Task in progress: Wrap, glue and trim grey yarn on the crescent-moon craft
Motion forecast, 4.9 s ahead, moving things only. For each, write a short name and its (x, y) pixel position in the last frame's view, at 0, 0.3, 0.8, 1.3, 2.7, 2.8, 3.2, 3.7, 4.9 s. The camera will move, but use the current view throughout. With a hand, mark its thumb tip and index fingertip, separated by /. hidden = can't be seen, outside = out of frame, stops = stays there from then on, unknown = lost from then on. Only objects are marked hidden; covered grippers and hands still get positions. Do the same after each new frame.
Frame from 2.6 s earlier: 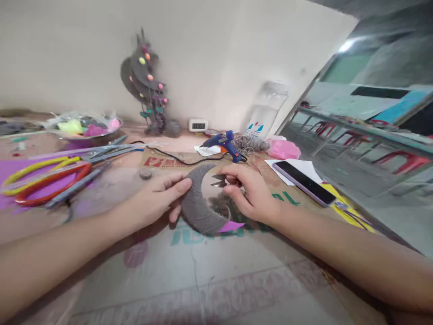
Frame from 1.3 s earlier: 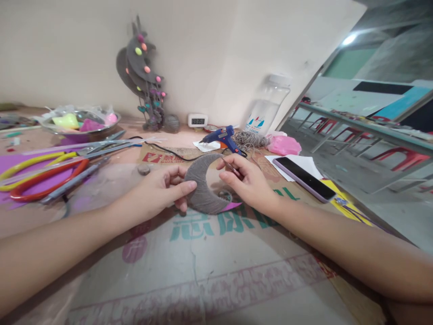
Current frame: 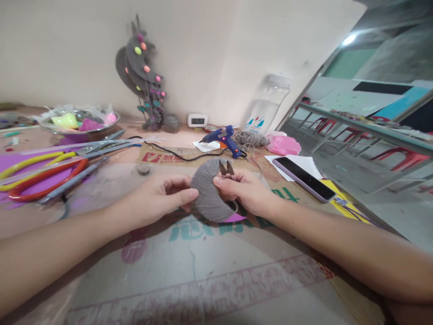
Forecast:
grey yarn-wrapped crescent moon: (205, 191) (206, 188) (203, 191) (206, 183) (196, 167) (197, 167) stops
small thread snips: (229, 173) (229, 172) (227, 173) (231, 169) (211, 183) (211, 184) (210, 186) stops
left hand: (200, 192)/(198, 204) (199, 187)/(193, 205) (196, 190)/(192, 207) (201, 191)/(197, 179) (194, 186)/(196, 167) (195, 189)/(198, 170) (197, 192)/(200, 171) (198, 191)/(200, 171) (198, 187)/(200, 169)
right hand: (215, 179)/(228, 191) (214, 177)/(227, 188) (213, 179)/(226, 191) (216, 173)/(229, 186) (219, 188)/(211, 180) (219, 186)/(212, 179) (216, 189)/(209, 183) stops

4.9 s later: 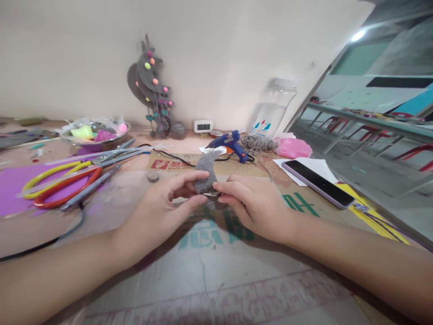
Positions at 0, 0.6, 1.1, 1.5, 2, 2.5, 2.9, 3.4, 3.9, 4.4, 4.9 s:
grey yarn-wrapped crescent moon: (206, 172) (207, 173) (207, 173) (208, 173) (207, 174) (207, 174) (209, 175) (208, 181) (206, 185) (208, 181) (207, 179)
small thread snips: (216, 194) (217, 194) (217, 195) (217, 195) (217, 195) (218, 195) (217, 197) (232, 187) (230, 193) (234, 187) (229, 185)
left hand: (207, 195)/(208, 177) (206, 196)/(207, 177) (205, 198)/(208, 178) (206, 200)/(209, 178) (206, 199)/(208, 179) (207, 197)/(208, 178) (209, 200)/(212, 182) (204, 196)/(208, 177) (205, 189)/(208, 188) (202, 188)/(200, 167) (205, 196)/(208, 177)
right hand: (222, 195)/(216, 190) (224, 196)/(217, 190) (223, 196)/(216, 189) (223, 197)/(216, 189) (223, 197)/(215, 190) (224, 197)/(216, 189) (222, 199)/(215, 190) (227, 193)/(222, 178) (222, 197)/(222, 201) (222, 189)/(224, 196) (226, 192)/(220, 177)

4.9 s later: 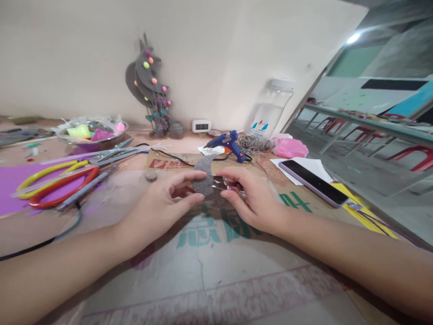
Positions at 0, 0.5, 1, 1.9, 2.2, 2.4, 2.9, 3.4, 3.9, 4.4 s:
small thread snips: (227, 184) (219, 191) (217, 193) (231, 183) (230, 189) (230, 191) (228, 191) (232, 186) (233, 184) (225, 188)
left hand: (203, 195)/(206, 176) (205, 198)/(206, 178) (208, 199)/(210, 181) (199, 188)/(201, 170) (202, 184)/(201, 164) (206, 193)/(209, 194) (201, 180)/(201, 197) (205, 191)/(204, 204) (206, 200)/(201, 177) (203, 197)/(205, 178)
right hand: (224, 191)/(218, 176) (219, 195)/(218, 185) (218, 196)/(218, 189) (219, 193)/(219, 180) (216, 193)/(220, 199) (220, 194)/(220, 198) (215, 193)/(220, 202) (217, 187)/(220, 198) (218, 184)/(224, 197) (217, 196)/(217, 188)

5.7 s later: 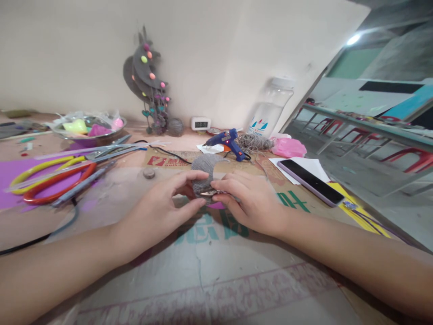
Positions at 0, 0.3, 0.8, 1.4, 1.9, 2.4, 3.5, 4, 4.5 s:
small thread snips: (213, 192) (213, 193) (213, 192) (212, 192) (211, 193) (212, 193) (212, 193) (228, 182) (225, 193)
left hand: (205, 200)/(206, 179) (205, 199)/(207, 179) (205, 199)/(206, 178) (204, 198)/(207, 178) (204, 199)/(207, 178) (204, 198)/(206, 178) (206, 199)/(208, 179) (202, 194)/(204, 174) (201, 185)/(201, 197)
right hand: (217, 195)/(213, 189) (218, 195)/(213, 191) (219, 195)/(214, 188) (217, 196)/(213, 190) (217, 197)/(212, 190) (217, 196)/(211, 191) (216, 195)/(212, 190) (216, 187)/(218, 186) (219, 197)/(213, 198)

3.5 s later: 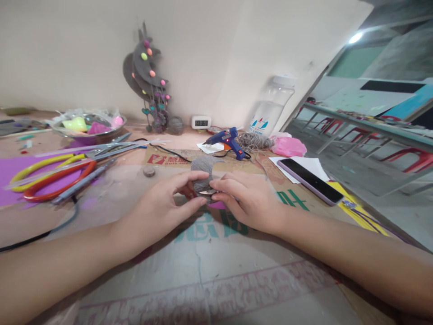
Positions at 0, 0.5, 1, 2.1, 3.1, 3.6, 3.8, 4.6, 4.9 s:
grey yarn-wrapped crescent moon: (202, 172) (204, 175) (203, 175) (207, 169) (207, 168) (207, 173) (206, 177) (208, 172) (227, 166)
small thread snips: (212, 191) (229, 180) (225, 192) (232, 184) (233, 182) (228, 182) (227, 183) (230, 186) (226, 195)
left hand: (206, 197)/(208, 178) (202, 192)/(204, 172) (202, 183)/(201, 195) (200, 191)/(197, 206) (180, 160)/(179, 181) (203, 194)/(206, 181) (199, 186)/(203, 179) (201, 188)/(202, 173) (206, 189)/(211, 195)
right hand: (216, 194)/(212, 188) (216, 186)/(218, 184) (219, 196)/(213, 196) (223, 187)/(218, 187) (219, 183)/(220, 189) (213, 183)/(220, 194) (213, 187)/(221, 198) (216, 186)/(219, 194) (221, 197)/(213, 200)

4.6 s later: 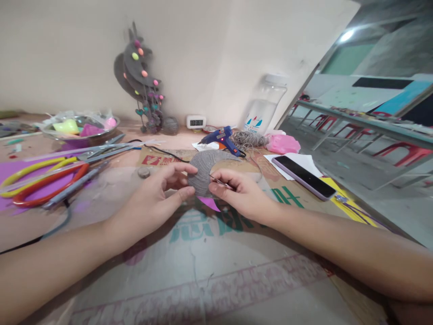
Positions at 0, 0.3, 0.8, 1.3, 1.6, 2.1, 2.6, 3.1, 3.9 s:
grey yarn-wrapped crescent moon: (202, 172) (220, 165) (200, 172) (193, 167) (188, 166) (178, 158) (188, 166) (188, 169) (200, 160)
small thread snips: (223, 184) (220, 193) (216, 227) (222, 185) (222, 182) (227, 212) (227, 177) (222, 185) (231, 170)
left hand: (195, 187)/(196, 172) (200, 188)/(205, 193) (199, 188)/(194, 194) (194, 178)/(187, 194) (198, 182)/(185, 199) (187, 173)/(178, 190) (192, 178)/(183, 201) (199, 187)/(179, 206) (191, 182)/(194, 187)
right hand: (209, 185)/(213, 192) (215, 195)/(208, 198) (218, 204)/(203, 208) (206, 188)/(209, 194) (207, 185)/(212, 194) (214, 209)/(213, 209) (209, 179)/(209, 186) (206, 186)/(214, 199) (214, 171)/(219, 181)

